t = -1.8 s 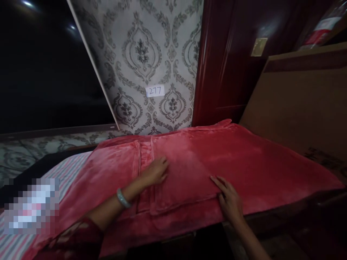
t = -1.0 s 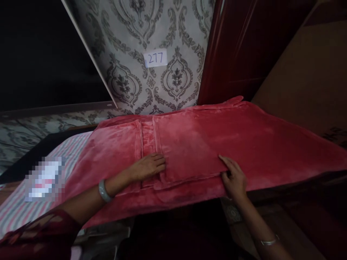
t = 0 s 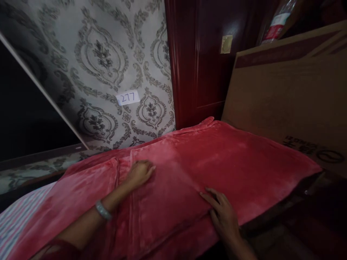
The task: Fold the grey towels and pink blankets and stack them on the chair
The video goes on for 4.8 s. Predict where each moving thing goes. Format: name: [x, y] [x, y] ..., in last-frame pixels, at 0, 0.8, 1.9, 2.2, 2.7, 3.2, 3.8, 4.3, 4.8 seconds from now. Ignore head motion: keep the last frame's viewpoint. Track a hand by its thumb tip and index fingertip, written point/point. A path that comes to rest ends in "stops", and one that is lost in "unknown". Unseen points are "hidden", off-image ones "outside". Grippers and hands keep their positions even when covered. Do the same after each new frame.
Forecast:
left hand: [155, 167]/[156, 163] [177, 148]/[171, 142] [150, 184]/[146, 169] [149, 183]/[147, 169] [148, 164]/[146, 156] [147, 162]/[142, 155] [148, 162]/[141, 155] [148, 160]/[143, 155] [116, 169]/[117, 163]
right hand: [215, 207]/[200, 193] [216, 208]/[203, 196] [170, 201]/[166, 184] [143, 253]/[137, 220] [158, 191]/[155, 176] [163, 175]/[163, 165] [161, 152]/[164, 146] [150, 187]/[150, 172] [147, 210]/[145, 190]

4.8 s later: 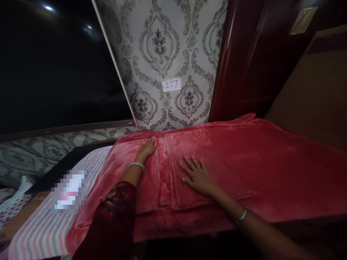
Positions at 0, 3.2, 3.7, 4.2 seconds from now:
small pink fleece blanket: [167, 173] [187, 167] [190, 165] [187, 161]
left hand: [155, 144]/[155, 140] [201, 126]/[199, 126] [205, 128]/[201, 126] unknown
right hand: [182, 179]/[180, 164] [229, 174]/[226, 159] [231, 181]/[232, 167] [240, 173]/[240, 156]

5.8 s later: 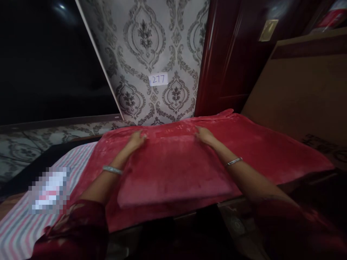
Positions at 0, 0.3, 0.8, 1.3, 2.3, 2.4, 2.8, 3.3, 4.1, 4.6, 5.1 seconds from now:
small pink fleece blanket: [173, 168] [172, 167] [172, 167] [172, 167] [172, 167] [172, 167] [172, 167] [172, 167] [172, 167] [171, 170] [168, 137]
left hand: [151, 137]/[149, 134] [170, 150]/[167, 141] [152, 146]/[150, 143] [151, 145]/[150, 143] [155, 176]/[156, 161] [154, 175]/[155, 160] [173, 180]/[173, 162] [183, 194]/[184, 173] [153, 147]/[149, 141] [150, 148]/[148, 146] [127, 113]/[124, 107]
right hand: [190, 135]/[190, 132] [175, 146]/[173, 140] [184, 144]/[184, 141] [183, 143]/[183, 139] [199, 180]/[199, 161] [200, 179]/[199, 161] [200, 169]/[194, 162] [197, 161]/[195, 163] [182, 143]/[184, 137] [188, 146]/[187, 142] [200, 117]/[195, 108]

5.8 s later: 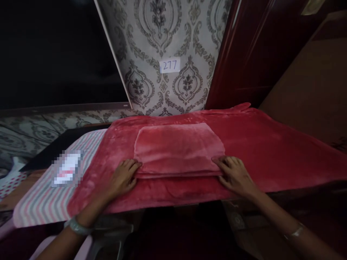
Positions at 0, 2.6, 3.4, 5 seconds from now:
left hand: [135, 175]/[141, 166] [163, 140]/[158, 131] [170, 169]/[171, 155] [134, 163]/[132, 162]
right hand: [221, 172]/[212, 161] [191, 138]/[191, 130] [186, 161]/[183, 149] [231, 164]/[222, 157]

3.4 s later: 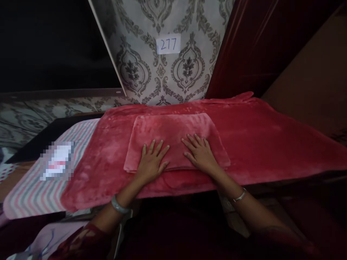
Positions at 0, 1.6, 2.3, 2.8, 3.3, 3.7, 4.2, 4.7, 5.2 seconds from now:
small pink fleece blanket: [175, 141] [171, 145] [175, 143] [179, 143] [177, 148] [173, 144] stops
left hand: [167, 161]/[169, 146] [130, 154]/[127, 154] unknown
right hand: [184, 153]/[181, 140] [230, 156]/[221, 148] [227, 163]/[222, 161] [228, 165]/[225, 168] [223, 167]/[221, 166] [230, 143]/[228, 134] [178, 123]/[178, 117] stops

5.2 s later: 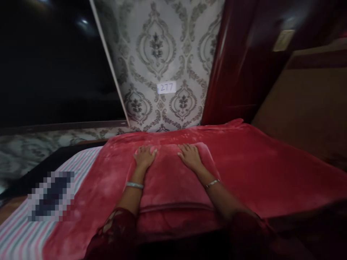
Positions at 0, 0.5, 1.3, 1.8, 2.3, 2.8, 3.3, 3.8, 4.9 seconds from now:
left hand: [156, 150]/[151, 147] [156, 148]/[149, 145] [175, 186]/[171, 170] [175, 186]/[172, 170] [172, 184]/[171, 168] [165, 158]/[162, 148] [165, 158]/[163, 149] [171, 176]/[171, 161] [153, 184]/[150, 170]
right hand: [179, 153]/[179, 146] [193, 149]/[194, 145] [177, 182]/[173, 169] [195, 183]/[193, 170] [203, 180]/[199, 168] [167, 158]/[166, 149] [198, 150]/[201, 145] [181, 172]/[180, 160] [202, 188]/[198, 173]

